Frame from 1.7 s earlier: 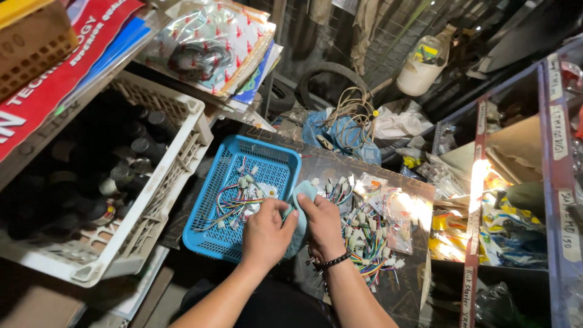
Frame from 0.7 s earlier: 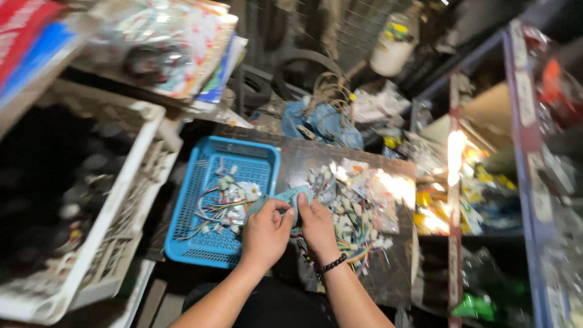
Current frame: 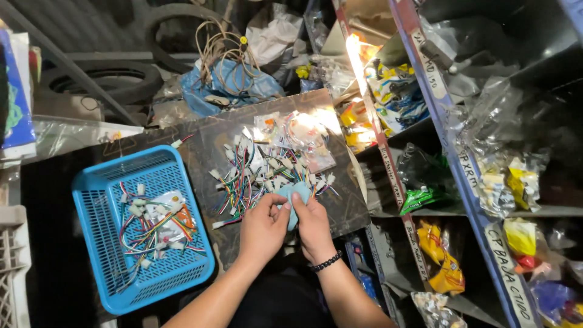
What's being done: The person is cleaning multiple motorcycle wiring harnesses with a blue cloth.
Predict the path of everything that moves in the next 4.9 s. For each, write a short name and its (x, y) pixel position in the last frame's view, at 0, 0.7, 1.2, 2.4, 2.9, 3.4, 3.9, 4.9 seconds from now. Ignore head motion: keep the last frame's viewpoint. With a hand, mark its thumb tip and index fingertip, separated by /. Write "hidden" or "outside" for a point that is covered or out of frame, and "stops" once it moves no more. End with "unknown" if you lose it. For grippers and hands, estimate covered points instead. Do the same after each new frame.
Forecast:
light blue cloth: (294, 199) (289, 203) (282, 185) (250, 209) (240, 208) (235, 206) (232, 208) (238, 211)
small dark-wired harness with white plug: hidden hidden (268, 158) (227, 190) (217, 204) (220, 204) (221, 206) (227, 209)
left hand: (286, 209)/(286, 206) (277, 177)/(271, 166) (272, 165)/(267, 156) (227, 196)/(227, 176) (219, 212)/(219, 196) (223, 210)/(221, 199) (224, 212)/(222, 202) (232, 216)/(230, 209)
right hand: (296, 189)/(289, 196) (289, 176)/(290, 178) (273, 161)/(278, 158) (251, 186)/(249, 185) (244, 188)/(245, 188) (230, 196)/(232, 190) (230, 195)/(231, 197) (233, 200)/(236, 205)

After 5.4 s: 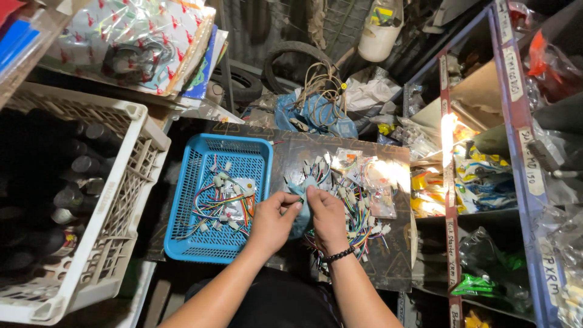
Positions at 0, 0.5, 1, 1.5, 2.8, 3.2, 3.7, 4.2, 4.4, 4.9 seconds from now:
light blue cloth: (302, 206) (303, 206) (306, 201) (303, 204) (303, 203) (302, 205) (305, 198) (307, 197) (304, 192) (306, 187)
small dark-wired harness with white plug: (298, 200) (298, 196) (296, 191) (291, 188) (299, 195) (298, 196) (299, 193) stops
left hand: (298, 205)/(300, 199) (297, 205)/(299, 199) (293, 199)/(295, 192) (290, 196)/(291, 190) (298, 204)/(301, 198) (297, 204)/(300, 197) (295, 202)/(299, 196) (296, 200)/(300, 194) stops
right hand: (315, 190)/(308, 198) (306, 189)/(305, 196) (314, 183)/(314, 185) (321, 178)/(313, 185) (308, 193)/(307, 194) (305, 194)/(304, 201) (310, 189)/(308, 195) (312, 190)/(309, 193) (305, 192)/(302, 196) (314, 186)/(308, 192)

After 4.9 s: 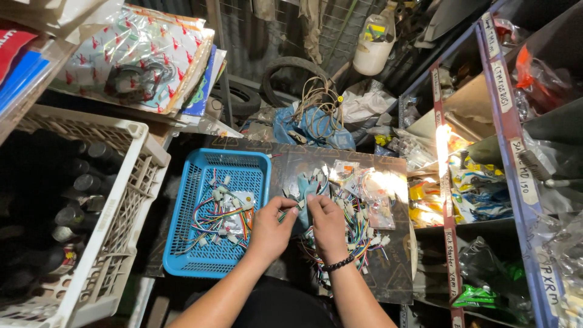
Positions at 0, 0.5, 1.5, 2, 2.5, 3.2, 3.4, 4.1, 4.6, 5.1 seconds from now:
light blue cloth: (304, 200) (306, 203) (313, 203) (320, 206) (310, 213) (303, 215) (301, 212) (303, 214) (303, 210) (304, 205)
small dark-wired harness with white plug: (299, 204) (299, 205) (304, 209) (309, 214) (303, 208) (297, 207) (295, 214) stops
left hand: (294, 212)/(297, 205) (298, 214)/(301, 208) (300, 215)/(302, 212) (306, 220)/(308, 216) (299, 216)/(301, 211) (290, 216)/(295, 209) (293, 218)/(293, 212) (300, 226)/(302, 219) stops
right hand: (312, 200)/(307, 206) (311, 201)/(307, 206) (313, 204)/(308, 214) (327, 206)/(322, 210) (319, 208)/(311, 214) (312, 209)/(302, 214) (307, 209)/(303, 211) (313, 205)/(309, 217) (310, 201)/(308, 213) (313, 197)/(310, 207)

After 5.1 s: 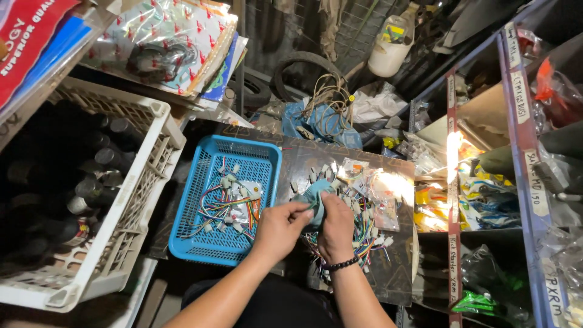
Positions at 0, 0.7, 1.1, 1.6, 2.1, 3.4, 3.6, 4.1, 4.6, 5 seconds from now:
light blue cloth: (315, 199) (311, 202) (311, 201) (309, 204) (272, 199) (328, 219) (325, 217) (324, 230) (332, 215) (340, 237)
small dark-wired harness with white plug: (310, 208) (304, 203) (305, 204) (300, 194) (243, 198) hidden hidden hidden hidden hidden
left hand: (309, 217)/(309, 210) (307, 213)/(306, 208) (308, 212)/(306, 209) (298, 206)/(296, 204) (262, 205)/(248, 196) (315, 200)/(320, 198) (312, 206)/(313, 200) (322, 222)/(320, 218) (325, 209)/(324, 210) (335, 221)/(331, 219)
right hand: (324, 191)/(321, 200) (314, 196)/(314, 204) (313, 197)/(312, 206) (323, 184)/(315, 197) (271, 189)/(268, 196) (347, 208)/(325, 204) (329, 212)/(328, 202) (333, 221)/(333, 202) (332, 214)/(344, 211) (345, 228)/(345, 229)

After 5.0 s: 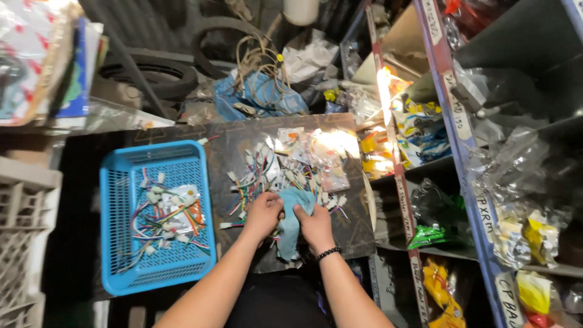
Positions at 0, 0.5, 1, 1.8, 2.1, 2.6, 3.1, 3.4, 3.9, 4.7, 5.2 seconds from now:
light blue cloth: (292, 217) (295, 194) (292, 187) (287, 181) (245, 192) (232, 192) (232, 195) (228, 196) (231, 195) (238, 196) (231, 203)
multicolored wiring harness with white plug: hidden hidden (289, 170) (241, 204) (227, 208) (216, 197) (219, 191) (216, 198) stops
left hand: (284, 203)/(281, 200) (289, 175)/(286, 170) (291, 170)/(287, 165) (235, 182)/(231, 164) (229, 193)/(226, 183) (226, 197)/(223, 187) (222, 189)/(219, 182) (226, 197)/(224, 188) (230, 200)/(230, 194) (210, 192)/(229, 196) (209, 193)/(230, 196)
right hand: (294, 208)/(296, 208) (299, 179)/(304, 177) (297, 169)/(296, 164) (301, 165)/(309, 156) (243, 185)/(239, 189) (221, 182)/(223, 184) (270, 168)/(234, 190) (228, 180)/(228, 179) (226, 185)/(228, 180) (246, 166)/(240, 183) (255, 164)/(225, 182)

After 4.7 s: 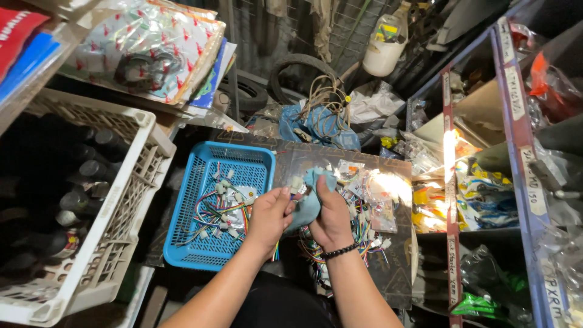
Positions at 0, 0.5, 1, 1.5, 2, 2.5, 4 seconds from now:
light blue cloth: (309, 199) (304, 202) (298, 202) (297, 203) (298, 204) (306, 199) (321, 188)
multicolored wiring harness with white plug: (291, 196) (290, 198) (285, 200) (287, 197) (289, 197) (290, 197) (302, 200)
left hand: (284, 189)/(299, 197) (283, 190)/(299, 198) (280, 191)/(291, 195) (290, 199)/(294, 204) (291, 199)/(295, 206) (286, 190)/(292, 199) (299, 204)/(303, 203)
right hand: (323, 175)/(313, 188) (334, 173)/(302, 183) (312, 193)/(307, 197) (302, 196)/(296, 191) (303, 194)/(297, 195) (316, 187)/(310, 188) (333, 174)/(320, 187)

